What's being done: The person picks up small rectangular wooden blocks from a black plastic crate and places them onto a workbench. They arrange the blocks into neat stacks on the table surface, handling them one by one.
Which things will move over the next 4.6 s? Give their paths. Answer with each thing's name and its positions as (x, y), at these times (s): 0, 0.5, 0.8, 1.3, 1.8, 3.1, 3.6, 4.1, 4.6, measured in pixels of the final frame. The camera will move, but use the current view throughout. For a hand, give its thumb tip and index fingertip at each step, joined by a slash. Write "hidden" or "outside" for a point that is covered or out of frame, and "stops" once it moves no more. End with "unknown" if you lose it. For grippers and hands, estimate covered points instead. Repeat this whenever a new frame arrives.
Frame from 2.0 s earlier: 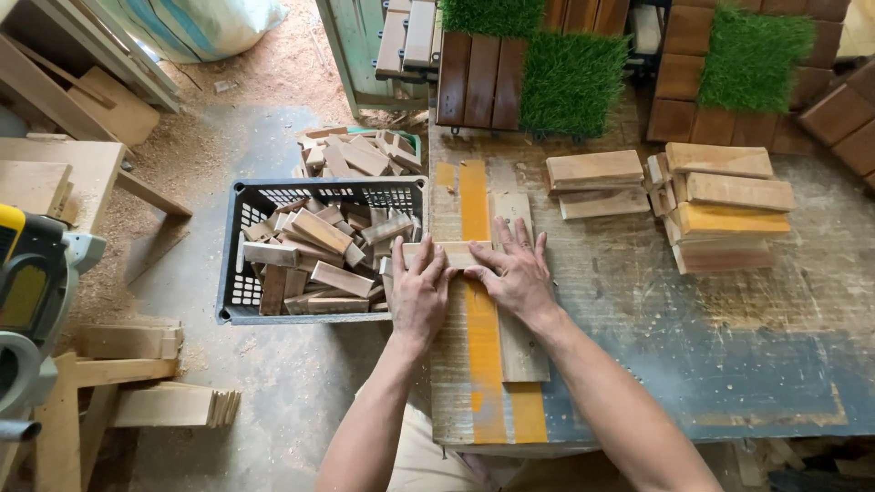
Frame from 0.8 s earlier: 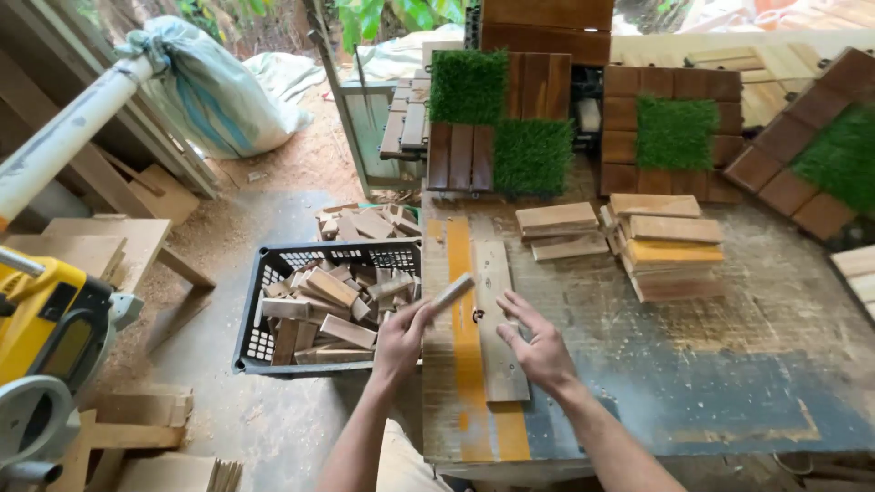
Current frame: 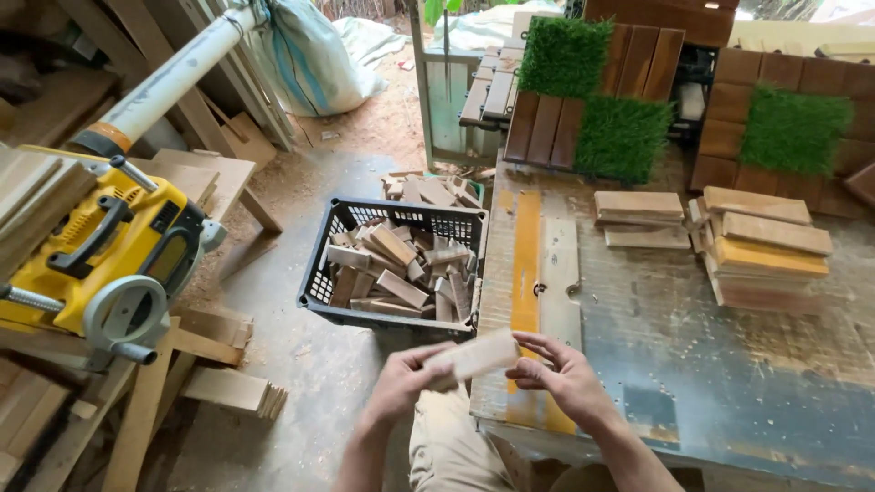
pale wooden block: (472, 358) (399, 288) stops
light tan wooden block: (647, 238) (647, 238) (647, 238) (642, 238) (622, 254) (502, 325) (506, 288) (507, 275) (518, 235)
left hand: (450, 366)/(455, 346) (445, 296)/(441, 289) (585, 269)/(572, 255) (643, 260)/(608, 231) (626, 261)/(605, 243) (496, 335)/(492, 314) (502, 294)/(496, 279) (505, 280)/(499, 265) (501, 245)/(490, 219)
right hand: (520, 362)/(512, 335) (612, 347)/(609, 330) (646, 294)/(664, 275) (665, 258)/(685, 235) (660, 270)/(660, 261) (515, 339)/(522, 315) (520, 295)/(524, 279) (519, 281)/(525, 265) (528, 237)/(539, 216)

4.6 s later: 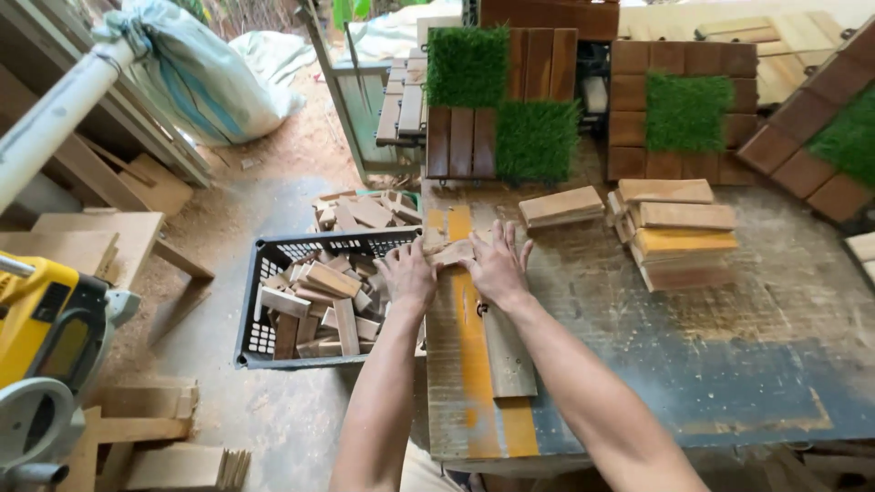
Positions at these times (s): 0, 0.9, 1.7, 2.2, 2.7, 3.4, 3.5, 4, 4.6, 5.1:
light tan wooden block: (453, 253) (439, 388) (447, 362) (446, 319) (444, 308) (444, 278) (442, 265) (441, 245) (443, 352) (317, 290)
left hand: (438, 266)/(421, 243) (422, 388)/(419, 382) (440, 380)/(431, 358) (441, 330)/(430, 313) (443, 318)/(429, 302) (441, 285)/(428, 271) (439, 277)/(427, 263) (430, 275)/(424, 260) (417, 376)/(430, 375) (339, 320)/(344, 324)
right hand: (459, 260)/(468, 235) (466, 417)/(454, 386) (457, 380)/(453, 358) (454, 328)/(456, 313) (456, 318)/(454, 301) (453, 285)/(449, 271) (453, 274)/(448, 260) (477, 279)/(480, 246) (474, 346)/(465, 337) (545, 341)/(538, 324)

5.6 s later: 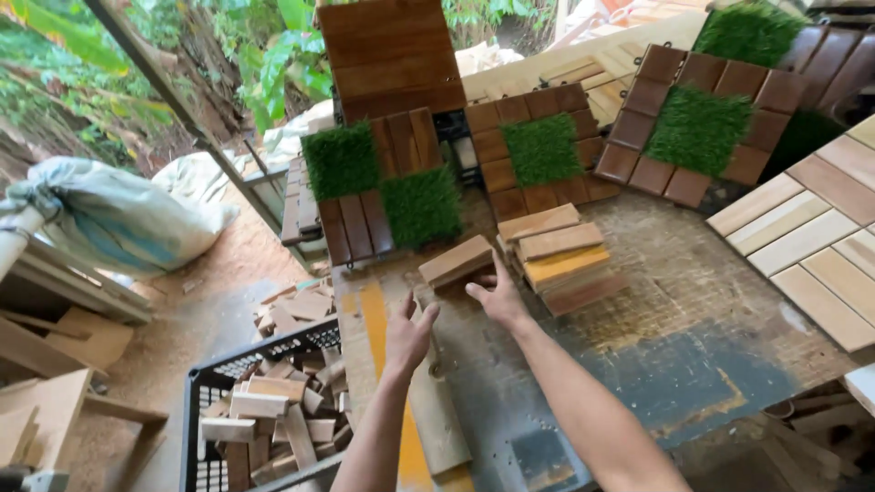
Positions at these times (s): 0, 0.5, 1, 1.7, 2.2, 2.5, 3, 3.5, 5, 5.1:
brown wooden block: (455, 258) (467, 276) (467, 287) (494, 364) (525, 386) (507, 380) (500, 370) (501, 367) (521, 390) (522, 392)
reddish wooden block with pale edge: hidden hidden hidden (491, 334) (504, 349) (495, 347) (491, 351) (493, 349) (517, 380) (518, 383)
small stack of wooden blocks: (459, 271) (459, 271) (459, 264) (497, 289) (499, 332) (491, 334) (486, 335) (485, 336) (513, 366) (514, 367)
left hand: (439, 307)/(410, 293) (445, 298)/(434, 299) (431, 284)/(439, 245) (500, 305)/(487, 274) (492, 352)/(493, 324) (466, 395)/(445, 363) (494, 386)/(449, 364) (499, 383)/(440, 339) (492, 423)/(480, 357) (492, 424)/(486, 362)
right hand: (470, 285)/(495, 252) (469, 294)/(484, 284) (490, 299)/(471, 261) (508, 377)/(512, 351) (535, 402)/(536, 369) (528, 403)/(522, 376) (518, 366)/(532, 328) (510, 370)/(518, 323) (539, 403)/(538, 337) (533, 401)/(535, 338)

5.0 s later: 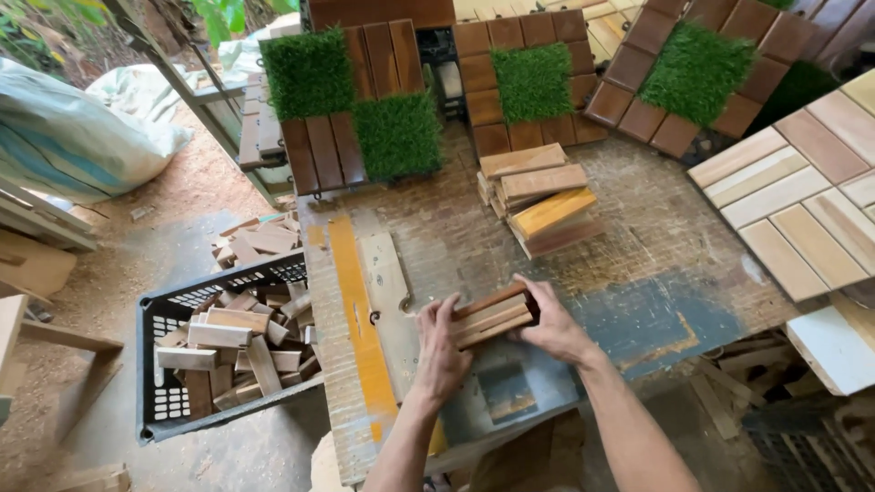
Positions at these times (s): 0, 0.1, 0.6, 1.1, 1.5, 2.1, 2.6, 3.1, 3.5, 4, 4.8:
brown wooden block: (494, 328) (495, 330) (488, 330) (487, 326) (483, 281) (427, 343) (324, 392) (335, 399) (341, 356) (338, 332) (332, 281)
reddish wooden block with pale edge: (491, 318) (492, 321) (485, 321) (484, 317) (481, 303) (477, 283) stops
left hand: (463, 358)/(456, 295) (463, 359)/(461, 300) (471, 349)/(424, 298) (466, 345)/(422, 297) (459, 287)/(426, 279) (396, 366)/(367, 337) (287, 412)/(281, 392) (335, 423)/(315, 395) (339, 373)/(325, 355) (340, 347)/(327, 327) (335, 296)/(323, 292)
right hand: (511, 341)/(516, 278) (505, 339)/(513, 279) (505, 337)/(522, 282) (514, 336)/(520, 286) (511, 279)/(526, 266) (466, 341)/(473, 313) (367, 391)/(360, 366) (357, 413)/(355, 381) (353, 366)/(357, 349) (349, 341)/(352, 322) (337, 295)/(346, 270)

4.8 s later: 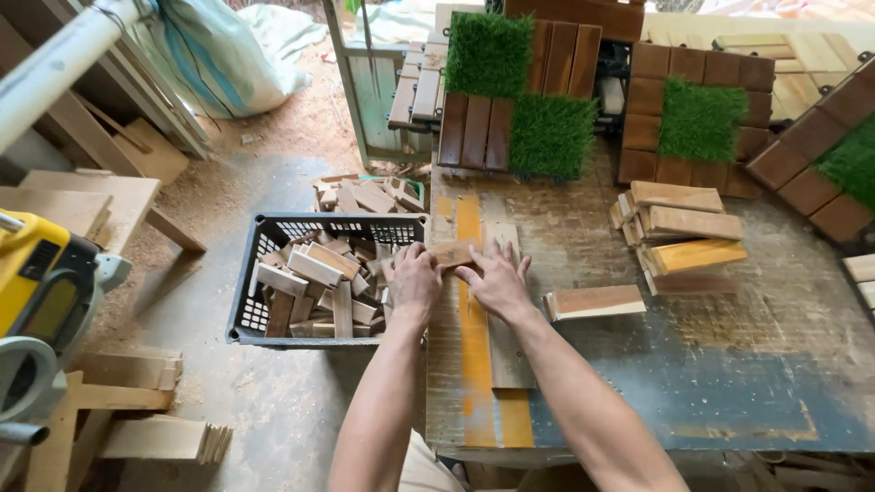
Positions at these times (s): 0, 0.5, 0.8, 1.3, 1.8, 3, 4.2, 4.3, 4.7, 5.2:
brown wooden block: (450, 254) (435, 292) (435, 289) (432, 342) (436, 320) (448, 271) (372, 281) (396, 279) stops
reddish wooden block with pale edge: (596, 301) (596, 301) (596, 301) (596, 301) (596, 301) (596, 301) (596, 301) (596, 301) (596, 301) (578, 312)
left hand: (444, 269)/(435, 263) (437, 328)/(432, 336) (426, 315)/(422, 311) (450, 365)/(431, 341) (451, 330)/(425, 312) (449, 298)/(430, 279) (340, 319)/(323, 316) (328, 308)/(310, 330) (466, 360)/(463, 342) (563, 353)/(543, 320)
right hand: (458, 269)/(468, 248) (438, 359)/(453, 323) (439, 338)/(456, 325) (456, 373)/(469, 359) (458, 329)/(464, 309) (480, 296)/(479, 268) (485, 355)/(482, 316) (495, 356)/(490, 319) (616, 335)/(623, 311) (612, 347)/(621, 322)

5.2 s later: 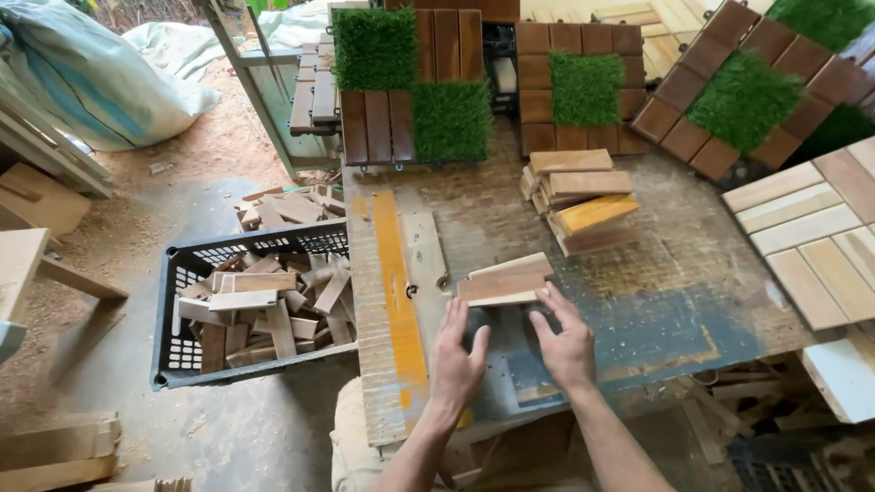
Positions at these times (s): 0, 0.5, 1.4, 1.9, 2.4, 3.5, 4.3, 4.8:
reddish wooden block with pale edge: (502, 287) (389, 381) (376, 336) (374, 297) (374, 288) (382, 305) (361, 367) (377, 358)
left hand: (488, 329)/(466, 301) (381, 419)/(348, 396) (392, 345)/(380, 337) (389, 304)/(376, 300) (390, 294)/(374, 287) (387, 318)/(353, 318) (362, 396)/(357, 353) (367, 376)/(371, 351)
right hand: (532, 315)/(537, 289) (412, 403)/(416, 371) (411, 348)/(405, 314) (403, 308)/(400, 277) (396, 294)/(398, 274) (387, 331)/(372, 306) (389, 407)/(357, 366) (393, 371)/(393, 345)

